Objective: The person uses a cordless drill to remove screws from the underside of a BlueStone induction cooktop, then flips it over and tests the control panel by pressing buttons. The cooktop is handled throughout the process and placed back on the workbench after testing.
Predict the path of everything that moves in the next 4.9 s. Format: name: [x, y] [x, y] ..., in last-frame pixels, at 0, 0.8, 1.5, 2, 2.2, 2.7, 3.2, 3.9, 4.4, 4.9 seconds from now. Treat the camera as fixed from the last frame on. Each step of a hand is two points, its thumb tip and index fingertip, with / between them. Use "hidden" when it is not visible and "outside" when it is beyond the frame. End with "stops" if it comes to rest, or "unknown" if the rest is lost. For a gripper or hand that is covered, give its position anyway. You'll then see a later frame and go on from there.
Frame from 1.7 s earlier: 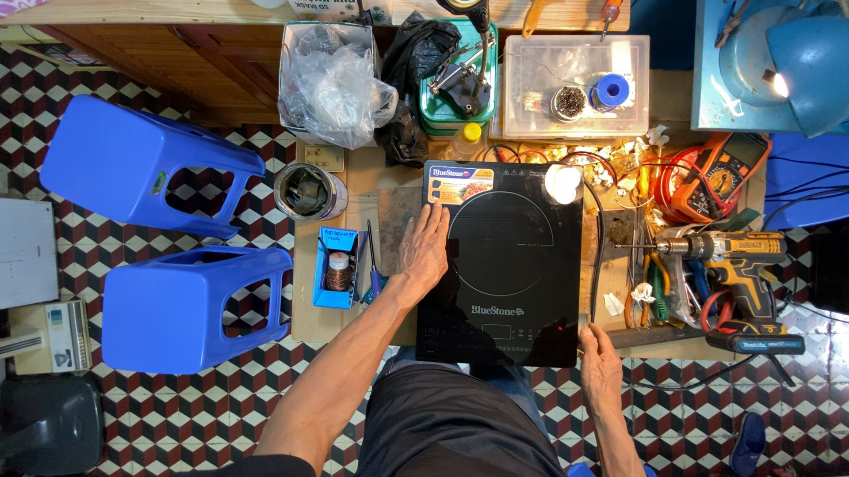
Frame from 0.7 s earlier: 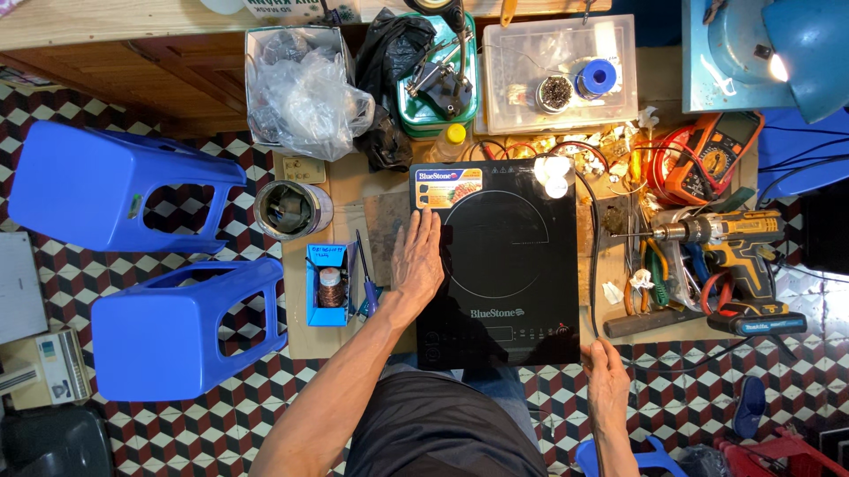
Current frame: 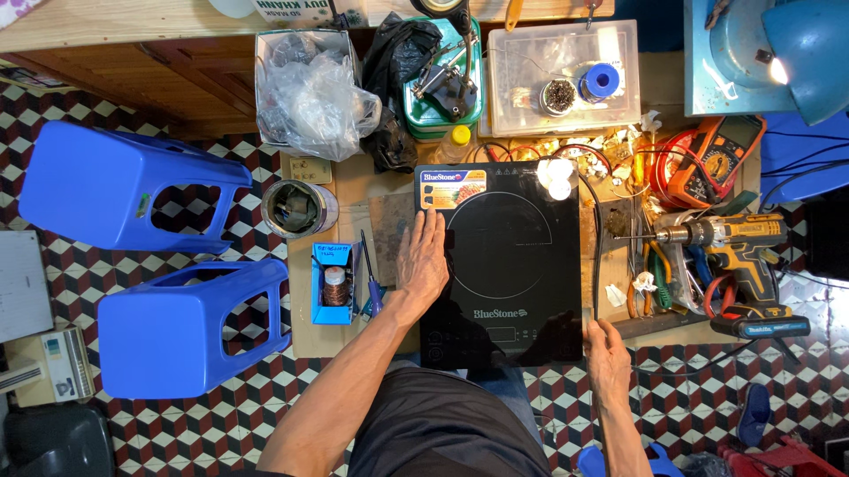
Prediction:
black power cord with plug: [597, 272] [602, 301] [633, 366] [633, 366] [633, 366] [633, 366] [633, 366] [633, 366] [789, 135] [823, 124]
left hand: [438, 252]/[438, 216] [428, 263]/[433, 221] [485, 313]/[495, 291] [573, 408]/[580, 400] [630, 421]/[624, 414] outside/[844, 271] [773, 244]/[757, 227] outside outside outside
right hand: [595, 324]/[598, 321] [585, 340]/[596, 330] [626, 429]/[623, 412] outside/[659, 466] [706, 442]/[693, 434] [781, 410]/[772, 404] outside/[834, 321] outside outside outside

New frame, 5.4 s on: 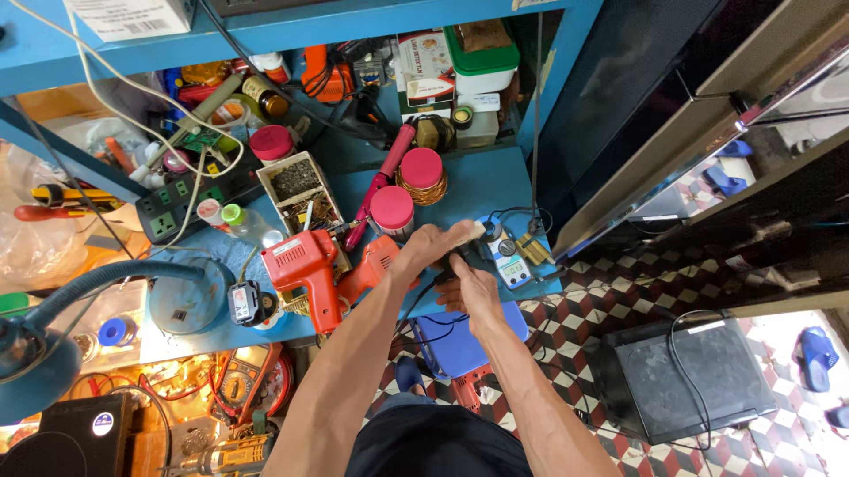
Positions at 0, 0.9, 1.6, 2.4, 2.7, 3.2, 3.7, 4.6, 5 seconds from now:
black power cord with plug: [419, 295] [439, 313] [332, 409] outside outside outside outside [165, 401] outside
left hand: [467, 231]/[455, 232] [476, 244]/[457, 255] [449, 399]/[440, 375] outside outside outside outside outside outside
right hand: [455, 255]/[441, 272] [457, 297]/[454, 313] [500, 342]/[489, 333] [484, 299]/[467, 316] outside outside outside outside outside

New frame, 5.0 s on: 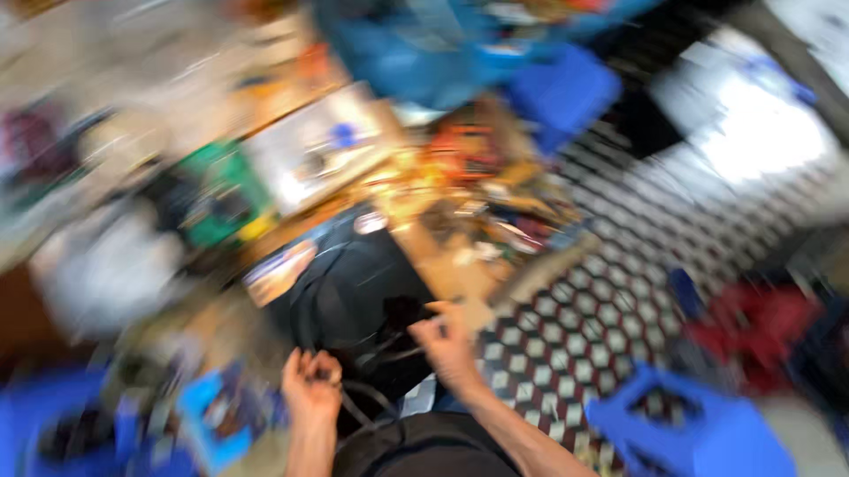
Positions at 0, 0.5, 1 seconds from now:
black power cord with plug: [338, 364] [343, 258] [346, 276]
left hand: [296, 348]/[305, 356] [392, 326]/[390, 343] [375, 320]/[373, 336]
right hand: [414, 328]/[426, 308] [352, 362]/[360, 356] [348, 355]/[366, 353]

